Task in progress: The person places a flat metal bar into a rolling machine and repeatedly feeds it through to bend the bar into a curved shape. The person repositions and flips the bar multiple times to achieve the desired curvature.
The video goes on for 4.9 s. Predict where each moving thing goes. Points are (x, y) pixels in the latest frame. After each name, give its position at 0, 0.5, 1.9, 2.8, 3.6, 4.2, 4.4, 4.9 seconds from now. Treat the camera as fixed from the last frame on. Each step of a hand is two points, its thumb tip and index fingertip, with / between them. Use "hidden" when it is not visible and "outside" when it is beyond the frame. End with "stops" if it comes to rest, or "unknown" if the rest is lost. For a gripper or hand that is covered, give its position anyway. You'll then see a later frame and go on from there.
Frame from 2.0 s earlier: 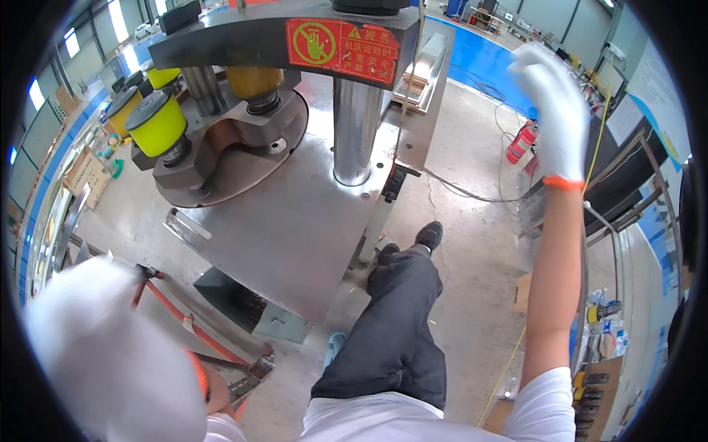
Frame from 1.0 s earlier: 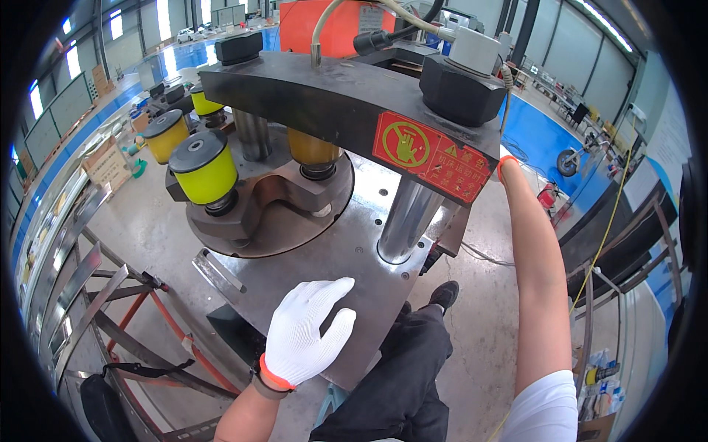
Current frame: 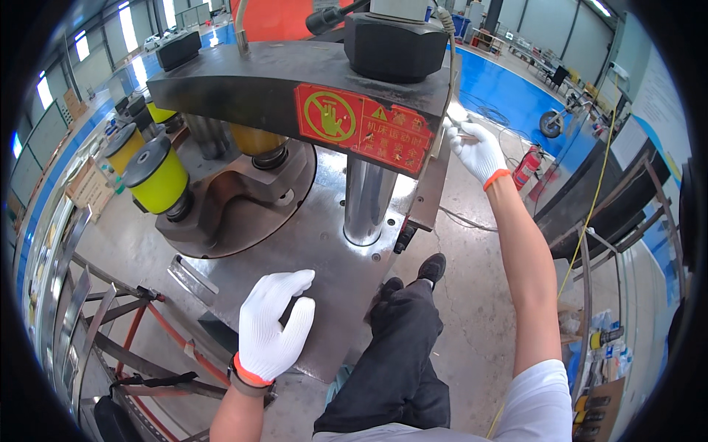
flat shiny metal bar: (455, 113) (530, 142) (207, 324) (278, 326) (275, 319) stops
left hand: (303, 301)/(308, 276) (312, 293)/(314, 267) (135, 411)/(140, 403) (315, 403)/(252, 371) (292, 367)/(246, 346) stops
right hand: (465, 123)/(452, 118) (561, 250)/(552, 217) (309, 344)/(289, 321) (298, 279)/(289, 247) (297, 281)/(294, 241) stops

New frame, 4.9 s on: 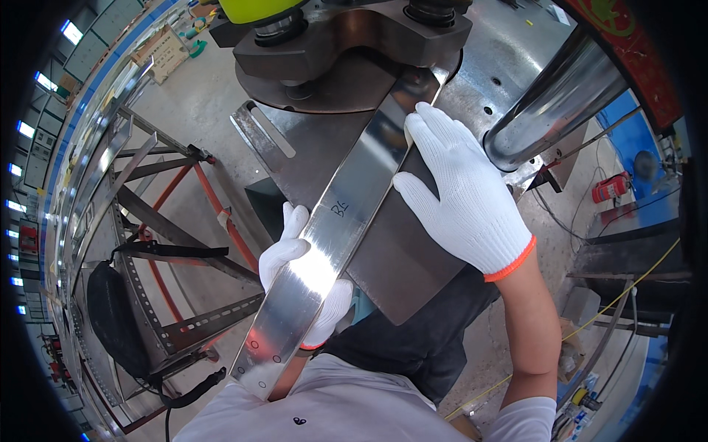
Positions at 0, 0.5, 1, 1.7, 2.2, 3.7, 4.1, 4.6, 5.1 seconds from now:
flat shiny metal bar: (342, 213) (342, 212) (343, 212) (341, 213) (341, 212) (316, 241) (314, 250) (308, 225) (275, 190)
left hand: (351, 293)/(302, 241) (353, 290)/(302, 240) (352, 289)/(303, 241) (351, 292)/(306, 241) (352, 293)/(305, 241) (308, 340)/(251, 275) (314, 322)/(253, 267) (284, 319)/(238, 260) (230, 262)/(208, 206)
right hand: (404, 178)/(421, 123) (404, 176)/(419, 123) (405, 178)/(420, 124) (404, 177)/(421, 124) (405, 176)/(421, 125) (403, 161)/(415, 114) (409, 162)/(417, 121) (407, 163)/(415, 115) (409, 157)/(412, 110)

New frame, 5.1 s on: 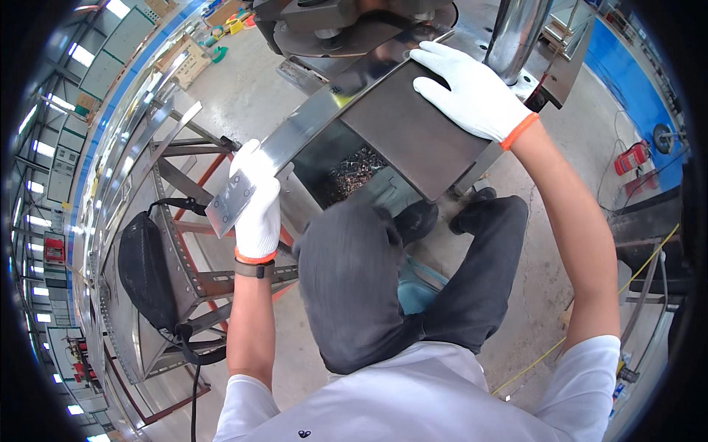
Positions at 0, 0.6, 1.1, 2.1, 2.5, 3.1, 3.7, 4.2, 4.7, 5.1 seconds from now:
flat shiny metal bar: (313, 115) (319, 112) (327, 115) (345, 99) (344, 99) (344, 99) (344, 98) (344, 98) (344, 98) (337, 111)
left hand: (271, 181)/(251, 143) (290, 172)/(266, 130) (310, 167)/(278, 132) (339, 164)/(301, 120) (340, 162)/(303, 119) (338, 164)/(303, 120) (340, 162)/(303, 118) (341, 161)/(302, 118) (341, 160)/(303, 117) (348, 163)/(306, 112)
right hand: (421, 83)/(419, 53) (417, 82)/(417, 47) (418, 92)/(419, 51) (405, 100)/(400, 49) (407, 100)/(403, 49) (408, 100)/(403, 48) (409, 100)/(404, 48) (410, 101)/(404, 47) (412, 99)/(403, 46) (423, 97)/(408, 49)

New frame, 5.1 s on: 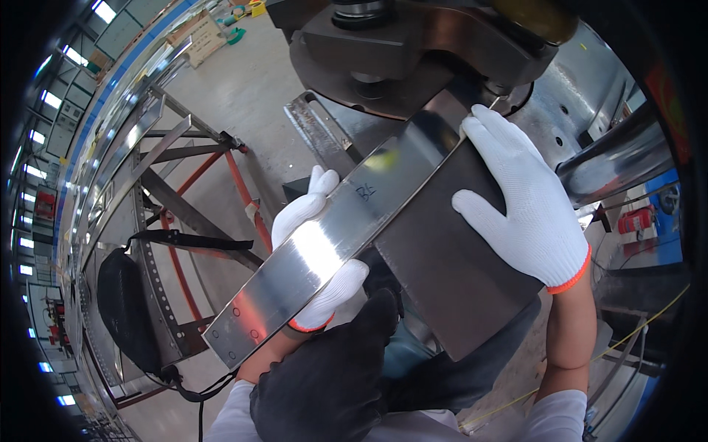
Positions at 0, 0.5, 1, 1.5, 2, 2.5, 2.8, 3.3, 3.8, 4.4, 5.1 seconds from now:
flat shiny metal bar: (360, 201) (352, 207) (337, 241) (354, 231) (346, 190) (353, 191) (362, 199) (372, 269) (416, 242) (437, 228) (448, 240)
left hand: (363, 275)/(316, 192) (345, 296)/(299, 211) (360, 288)/(319, 200) (368, 275)/(326, 197) (288, 259)/(272, 186) (247, 246)/(250, 182) (227, 228)/(246, 180) (231, 228)/(264, 191) (365, 228)/(376, 271) (327, 199)/(357, 224) (355, 201)/(351, 202)
right hand: (472, 197)/(472, 124) (465, 197)/(473, 132) (487, 178)/(480, 124) (509, 163)/(494, 115) (486, 180)/(486, 167) (531, 228)/(526, 212) (603, 286)/(573, 268) (528, 308)/(506, 319) (570, 349)/(562, 334) (570, 370)/(577, 356) (563, 403)/(553, 365)

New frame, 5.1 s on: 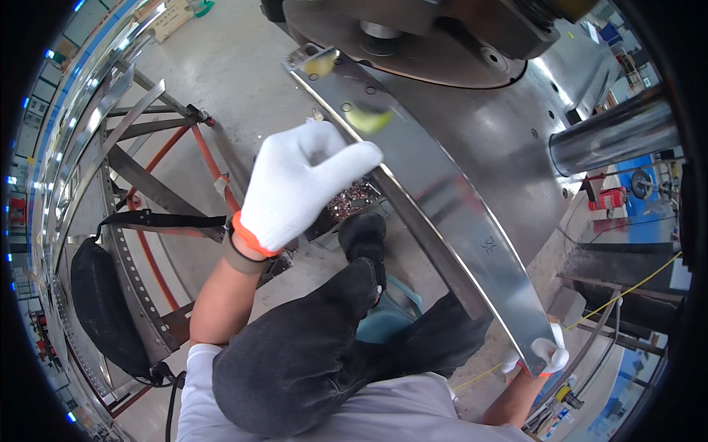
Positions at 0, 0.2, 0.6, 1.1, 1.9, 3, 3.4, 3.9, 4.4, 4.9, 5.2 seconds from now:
flat shiny metal bar: (448, 201) (443, 205) (435, 197) (439, 201) (510, 256) (501, 252) (489, 215) (512, 201) (521, 197) (520, 190) (520, 189)
left hand: (365, 157)/(356, 160) (354, 124)/(381, 136) (355, 145)/(373, 156) (359, 147)/(365, 182) (405, 161)/(427, 126) (397, 177)/(422, 138) (422, 173)/(429, 98) (492, 212)/(501, 134) (501, 215)/(506, 125) (497, 209)/(509, 118) (496, 208)/(508, 120)
right hand: (558, 363)/(544, 328) (533, 382)/(525, 349) (522, 371)/(508, 349) (524, 368)/(495, 339) (583, 312)/(527, 291) (548, 348)/(511, 326) (540, 367)/(518, 336) (524, 391)/(499, 374) (517, 378)/(487, 366) (516, 378)/(484, 346) (515, 378)/(482, 343)

